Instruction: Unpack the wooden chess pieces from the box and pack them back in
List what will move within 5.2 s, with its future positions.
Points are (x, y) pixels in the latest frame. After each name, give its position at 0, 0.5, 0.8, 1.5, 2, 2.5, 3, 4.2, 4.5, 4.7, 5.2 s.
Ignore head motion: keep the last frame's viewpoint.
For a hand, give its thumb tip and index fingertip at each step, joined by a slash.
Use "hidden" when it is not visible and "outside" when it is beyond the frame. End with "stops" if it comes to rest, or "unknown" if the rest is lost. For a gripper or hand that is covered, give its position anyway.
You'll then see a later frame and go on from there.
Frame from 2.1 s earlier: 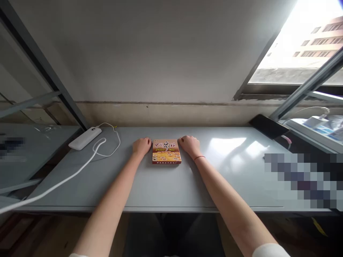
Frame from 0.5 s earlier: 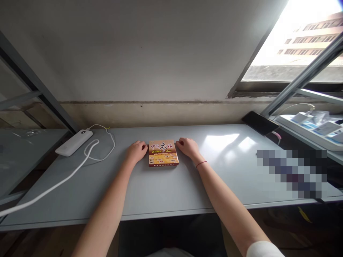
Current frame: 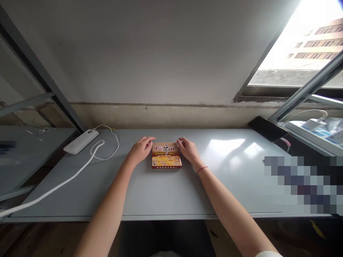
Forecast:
printed chess box lid: (166, 155) (169, 150) (154, 140) (128, 151) (129, 156) stops
chess box base tray: (167, 159) (167, 159) (167, 159) (166, 156) (159, 156) stops
round wooden chess piece: hidden hidden hidden hidden hidden hidden hidden hidden (152, 144) (162, 143) (178, 145)
left hand: (151, 143)/(155, 140) (173, 164)/(174, 144) (160, 148)/(157, 139) (145, 149)/(145, 147) (145, 149)/(148, 151) (143, 147)/(145, 145) (150, 145)/(149, 147) (149, 146)/(151, 146) (155, 144)/(155, 142) (165, 145)/(162, 143) (147, 146)/(146, 149)
right hand: (178, 141)/(176, 142) (175, 139)/(171, 137) (181, 138)/(179, 142) (178, 150)/(176, 150) (171, 152)/(167, 151) (169, 152)/(165, 150) (169, 152)/(165, 150) (168, 149)/(167, 147) (165, 149)/(165, 140) (162, 150)/(158, 144) (179, 144)/(180, 137)

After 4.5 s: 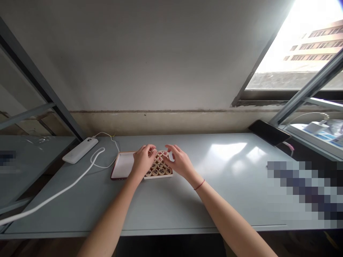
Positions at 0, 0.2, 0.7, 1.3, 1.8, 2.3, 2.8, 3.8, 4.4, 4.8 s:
round wooden chess piece: (152, 152) (161, 151) (178, 152) (178, 151) (178, 151) (178, 151) (178, 151) (174, 146) stops
round wooden chess piece: hidden hidden hidden hidden (148, 151) (175, 146) (180, 149) (174, 143) stops
left hand: (154, 151)/(155, 150) (164, 152)/(161, 150) (147, 154)/(146, 156) (147, 154)/(147, 158) (148, 150)/(150, 152) (158, 149)/(157, 150) (144, 152)/(146, 152) (144, 152)/(146, 152) (154, 153)/(151, 157) (155, 154)/(153, 157)
right hand: (165, 156)/(164, 147) (162, 158)/(158, 151) (180, 151)/(180, 144) (179, 151)/(179, 145) (179, 147)/(177, 142) (175, 148)/(173, 146) (182, 152)/(180, 151) (175, 147)/(176, 144) (170, 151)/(169, 149) (165, 155)/(165, 150)

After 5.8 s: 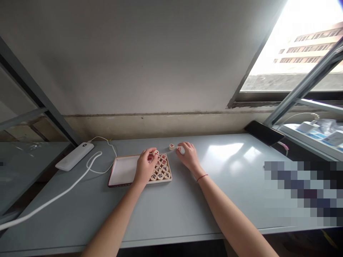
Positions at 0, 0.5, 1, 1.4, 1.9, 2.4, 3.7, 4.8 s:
round wooden chess piece: (156, 152) (159, 153) (179, 147) stops
round wooden chess piece: hidden hidden hidden hidden hidden (158, 153) (182, 149) (182, 149)
round wooden chess piece: hidden hidden hidden hidden hidden hidden (158, 155) (181, 146)
left hand: (156, 155)/(157, 151) (159, 155)/(157, 151) (155, 155)/(156, 153) (154, 156)/(156, 154) (155, 158)/(154, 163) (158, 155)/(157, 155) (159, 159)/(161, 152) (157, 158)/(157, 162)
right hand: (177, 150)/(176, 147) (163, 159)/(158, 154) (181, 150)/(179, 148) (180, 150)/(178, 147) (169, 154)/(167, 156) (165, 156)/(162, 151) (158, 158)/(157, 155) (180, 149)/(178, 148)

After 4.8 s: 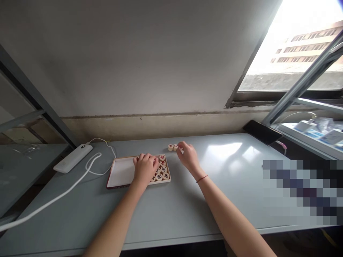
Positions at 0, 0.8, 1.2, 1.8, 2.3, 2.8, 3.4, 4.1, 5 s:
round wooden chess piece: hidden (162, 153) (176, 143) (182, 149) (184, 149) stops
round wooden chess piece: hidden hidden (157, 149) (157, 153) (169, 147) (188, 147) stops
round wooden chess piece: hidden hidden hidden hidden hidden hidden hidden (144, 164) (154, 158)
left hand: (155, 159)/(156, 162) (161, 155)/(160, 156) (157, 151)/(155, 151) (159, 156)/(158, 150) (161, 159)/(163, 149) (158, 158)/(161, 154) (156, 158)/(160, 154) (146, 164)/(146, 166) (154, 158)/(153, 158)
right hand: (179, 149)/(177, 148) (166, 159)/(163, 154) (175, 147)/(174, 142) (177, 147)/(176, 148) (171, 151)/(170, 149) (189, 151)/(188, 148) (188, 150)/(186, 147) (163, 156)/(165, 163) (156, 162)/(153, 159)

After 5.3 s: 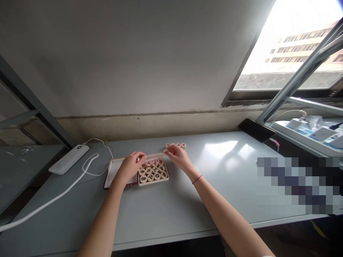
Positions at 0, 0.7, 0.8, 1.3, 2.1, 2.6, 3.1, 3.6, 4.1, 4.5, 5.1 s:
round wooden chess piece: hidden hidden hidden hidden (141, 163) (151, 157) (171, 149) stops
left hand: (146, 157)/(146, 158) (144, 163)/(144, 165) (144, 162)/(144, 165) (145, 163)/(144, 165) (144, 164)/(144, 162) (152, 157)/(150, 155) (146, 152)/(146, 150) (144, 153)/(145, 151) (146, 154)/(147, 153) (148, 160)/(149, 165) (151, 164)/(149, 168)
right hand: (166, 152)/(166, 151) (174, 156)/(169, 154) (173, 156)/(168, 154) (173, 157)/(168, 155) (172, 154)/(169, 152) (154, 162)/(151, 157) (172, 150)/(170, 149) (169, 154)/(169, 150) (172, 155)/(170, 152) (171, 154)/(167, 152) (163, 156)/(159, 157)

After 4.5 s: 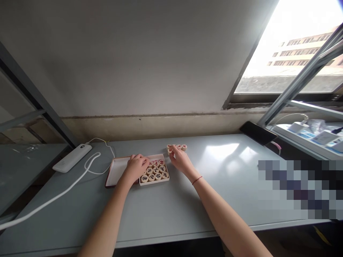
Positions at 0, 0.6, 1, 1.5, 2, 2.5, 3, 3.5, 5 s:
round wooden chess piece: hidden (149, 163) (155, 156) (176, 154) stops
round wooden chess piece: hidden hidden hidden hidden (153, 158) (176, 150) stops
round wooden chess piece: hidden hidden hidden hidden hidden hidden hidden (154, 161) (182, 153)
left hand: (149, 160)/(150, 165) (152, 164)/(150, 168) (155, 157)/(157, 156) (150, 163)/(150, 169) (154, 158)/(153, 160) (155, 159)/(156, 158) (155, 160)/(156, 159) (155, 161)/(155, 160) (156, 157)/(158, 155)
right hand: (172, 154)/(168, 152) (164, 157)/(160, 157) (156, 160)/(154, 158) (179, 154)/(179, 154) (162, 157)/(162, 155) (177, 149)/(176, 149) (176, 157)/(178, 153) (178, 155)/(178, 156) (183, 154)/(187, 159)

